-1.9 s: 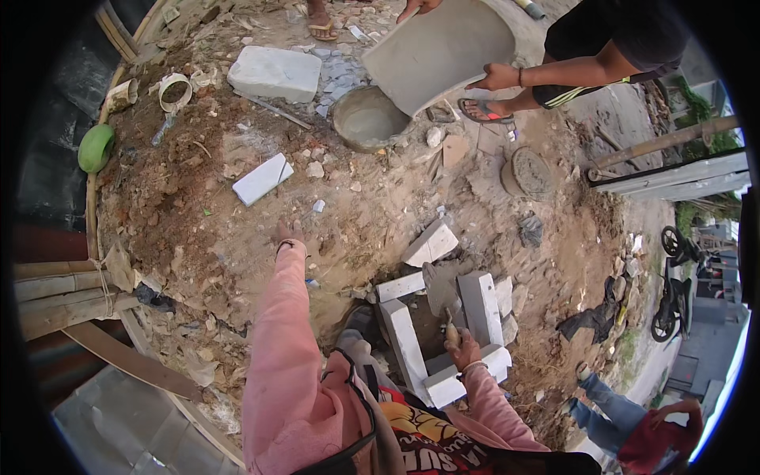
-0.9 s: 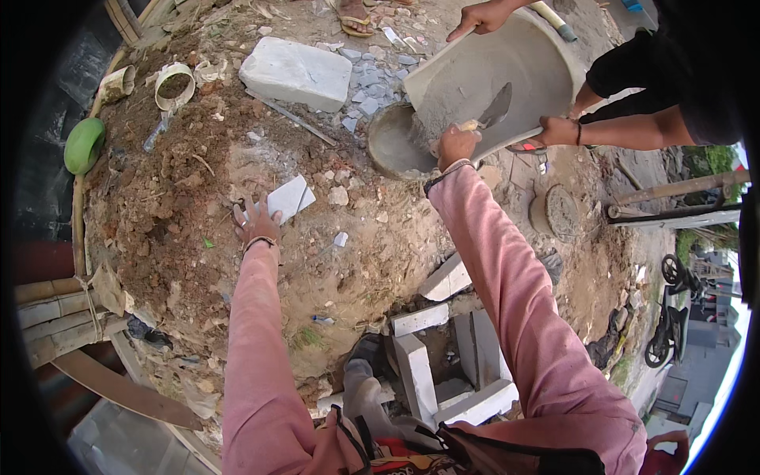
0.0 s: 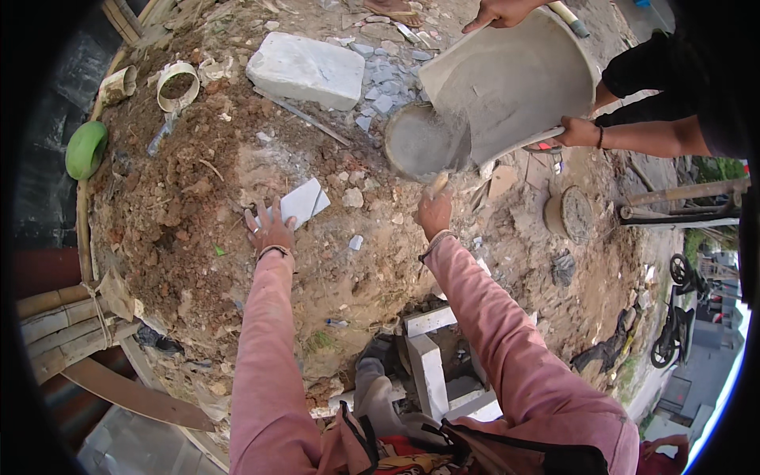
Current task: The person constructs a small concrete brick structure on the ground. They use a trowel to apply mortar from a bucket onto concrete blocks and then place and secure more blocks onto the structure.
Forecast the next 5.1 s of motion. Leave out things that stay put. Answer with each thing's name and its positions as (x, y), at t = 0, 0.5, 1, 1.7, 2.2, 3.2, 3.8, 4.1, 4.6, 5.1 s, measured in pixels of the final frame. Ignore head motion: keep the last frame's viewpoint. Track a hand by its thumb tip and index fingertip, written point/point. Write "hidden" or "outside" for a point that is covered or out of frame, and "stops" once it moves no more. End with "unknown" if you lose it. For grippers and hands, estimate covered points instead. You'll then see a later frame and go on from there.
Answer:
steel trowel with wooden handle: (456, 154) (448, 162) (451, 135) (428, 157) (433, 136) (436, 151) (435, 151) (437, 150) (436, 160) (470, 129)
right hand: (423, 192)/(442, 183) (434, 215)/(445, 190) (463, 157)/(464, 155) (461, 167)/(461, 167) (462, 150)/(462, 148) (460, 153)/(460, 153) (461, 153)/(462, 155) (458, 156)/(460, 157) (455, 164)/(459, 163) (477, 139)/(484, 140)

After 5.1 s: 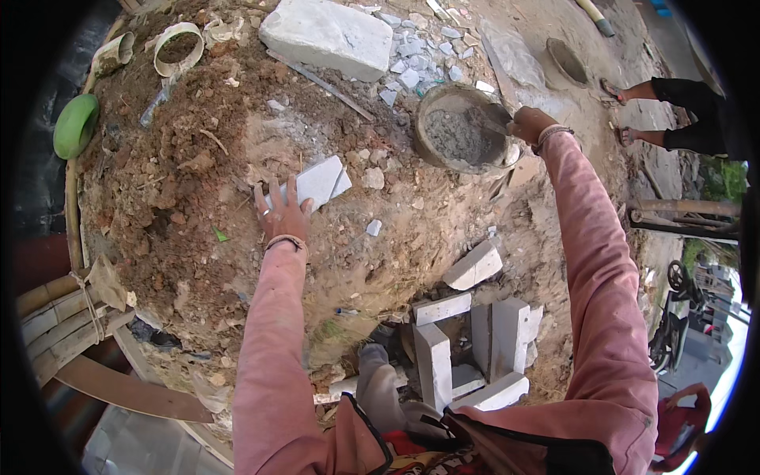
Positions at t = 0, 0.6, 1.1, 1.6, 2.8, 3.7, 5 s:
steel trowel with wooden handle: (496, 119) (451, 132) (468, 136) (455, 154) (487, 303) (474, 314) (477, 322)
round mortar bucket: (464, 128) (464, 128) (464, 128) (464, 128) (539, 329) (521, 326) (537, 327)
left hand: (302, 205)/(285, 179) (295, 207)/(279, 182) (298, 206)/(281, 181) (427, 179)/(402, 168) (443, 299)/(434, 283) (429, 301)/(423, 291) (445, 308)/(437, 299)
right hand: (504, 130)/(509, 132) (483, 143)/(487, 145) (474, 162)/(476, 163) (476, 181)/(473, 177) (507, 326)/(495, 329) (492, 339)/(480, 335) (490, 347)/(478, 342)

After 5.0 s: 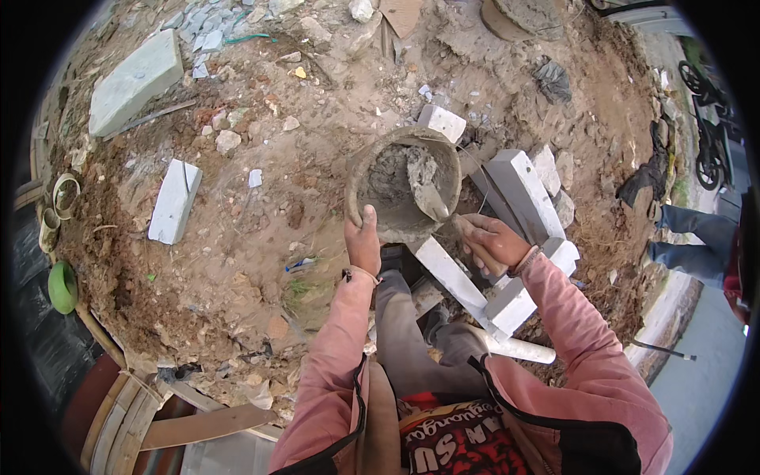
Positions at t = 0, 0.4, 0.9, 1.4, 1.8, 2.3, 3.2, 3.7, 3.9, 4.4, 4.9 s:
steel trowel with wooden handle: (431, 199) (426, 191) (413, 233) (444, 169) (430, 215) (427, 201) (433, 198) (423, 230) (443, 222) (429, 204) (437, 197)
round mortar bucket: (404, 184) (408, 186) (406, 196) (403, 192) (416, 199) (415, 187) (411, 195) (405, 201) (384, 221) (366, 307) (384, 305)
left hand: (371, 204)/(367, 197) (374, 210)/(368, 202) (370, 214)/(363, 205) (366, 209)/(357, 200) (376, 216)/(354, 197) (375, 211)/(370, 203) (379, 216)/(373, 208) (367, 231)/(359, 225) (343, 254)/(335, 247) (328, 354)/(325, 341) (347, 350)/(341, 340)
right hand: (464, 226)/(451, 223) (455, 213)/(443, 219) (443, 233)/(433, 236) (466, 209)/(462, 195) (445, 235)/(429, 223) (450, 224)/(439, 214) (466, 234)/(453, 211) (471, 251)/(459, 235) (498, 246)/(487, 228) (472, 210)/(463, 197) (484, 204)/(476, 194)

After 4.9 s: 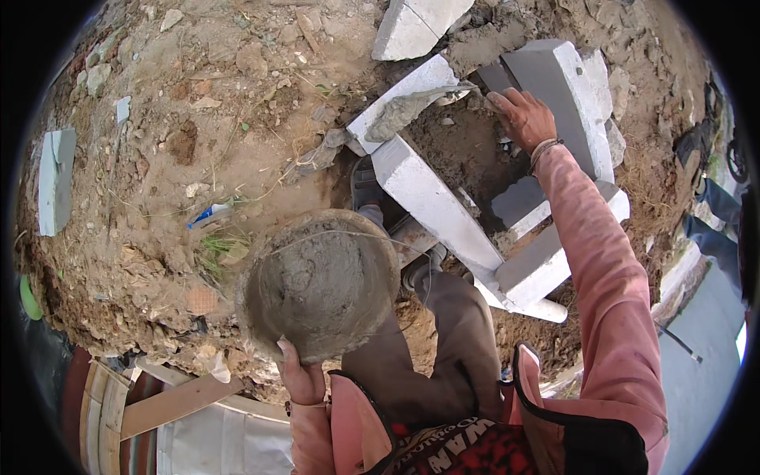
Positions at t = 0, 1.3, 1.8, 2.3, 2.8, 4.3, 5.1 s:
steel trowel with wooden handle: (430, 97) (450, 84) (418, 79) (447, 97) (466, 127) (482, 132) (462, 102)
round mortar bucket: (318, 285) (320, 271) (311, 269) (310, 266) (311, 262) outside outside
left hand: (278, 344)/(277, 321) (278, 332)/(271, 309) (271, 328)/(267, 306) (263, 327)/(261, 304) (266, 322)/(264, 299) (361, 158)/(349, 105) (372, 149)/(354, 106)
right hand: (506, 115)/(493, 97) (495, 124)/(485, 100) (453, 127)/(450, 108) (469, 134)/(463, 130) (502, 165)/(502, 151) (501, 180)/(505, 164) (486, 146)/(489, 131)

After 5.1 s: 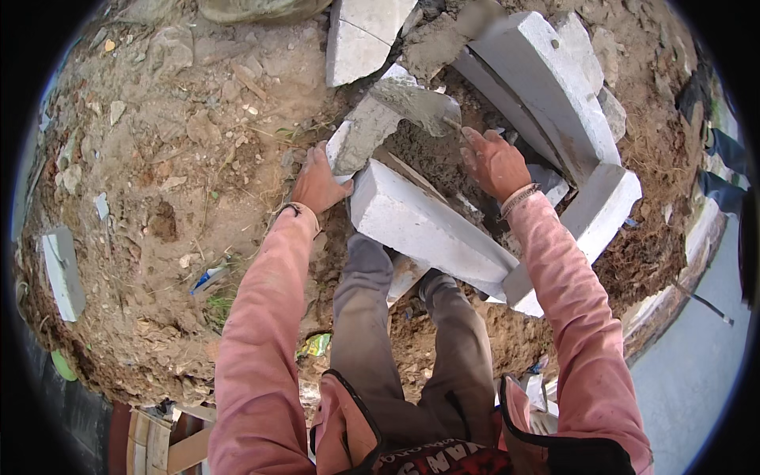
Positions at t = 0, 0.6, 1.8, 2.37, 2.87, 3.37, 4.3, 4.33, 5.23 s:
steel trowel with wooden handle: (430, 112) (434, 110) (437, 51) outside (411, 152) (406, 120) (439, 111) (444, 110) (384, 137)
narrow white concrete block: (362, 134) (353, 137) (323, 146) (322, 146) (350, 142) (340, 169) (304, 195) (304, 194) (300, 238)
small white block fragment: (398, 78) (398, 78) (407, 99) (405, 18) (414, 16) stops
left hand: (349, 181)/(322, 141) (339, 183)/(310, 151) (338, 189)/(304, 165) (332, 190)/(299, 165) (347, 188)/(307, 158) (339, 208)/(302, 187) (309, 237)/(277, 214) (310, 237)/(279, 213) (307, 282)/(271, 260)
right hand: (465, 155)/(466, 136) (463, 151)/(461, 142) (424, 109)/(434, 93) (435, 29)/(456, 26) (464, 189)/(461, 168) (446, 144)/(452, 138) (477, 126)/(478, 123) (484, 127)/(486, 123) (434, 141)/(434, 129)

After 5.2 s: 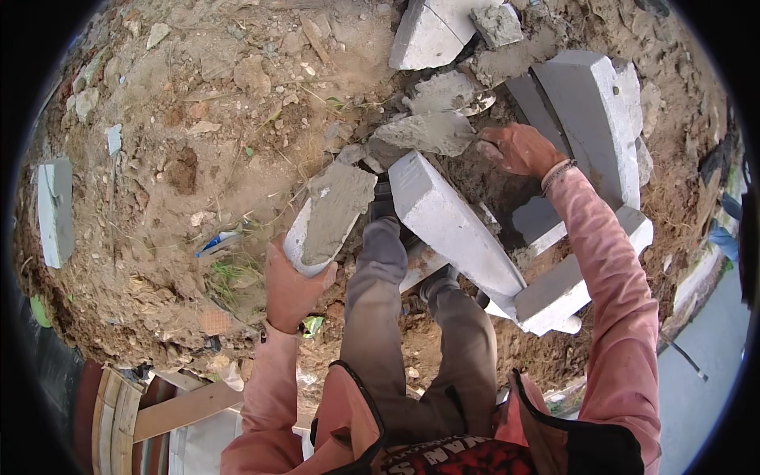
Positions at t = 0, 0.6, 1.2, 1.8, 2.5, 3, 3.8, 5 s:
steel trowel with wooden handle: (437, 133) (431, 134) (432, 139) (495, 107) (549, 146) (527, 142) (528, 140) (563, 174)
narrow white concrete block: (329, 216) (330, 212) (338, 200) (361, 188) (433, 111) (432, 105) (416, 117) (437, 130)
small white block fragment: (496, 25) (496, 25) (496, 25) (496, 25) (496, 25) (496, 25) (496, 25) (456, 77)
left hand: (334, 264)/(297, 234) (333, 259)/(299, 232) (342, 248)/(310, 217) (364, 239)/(331, 204) (414, 149)/(392, 109) (415, 143)/(392, 104) (373, 151)/(377, 118) (459, 97)/(461, 58)
right hand: (487, 149)/(487, 138) (484, 146)/(484, 132) (475, 149)/(475, 140) (505, 146)/(515, 142) (546, 196)/(547, 200) (526, 193)/(529, 198) (528, 190)/(532, 192) (550, 220)/(545, 224)

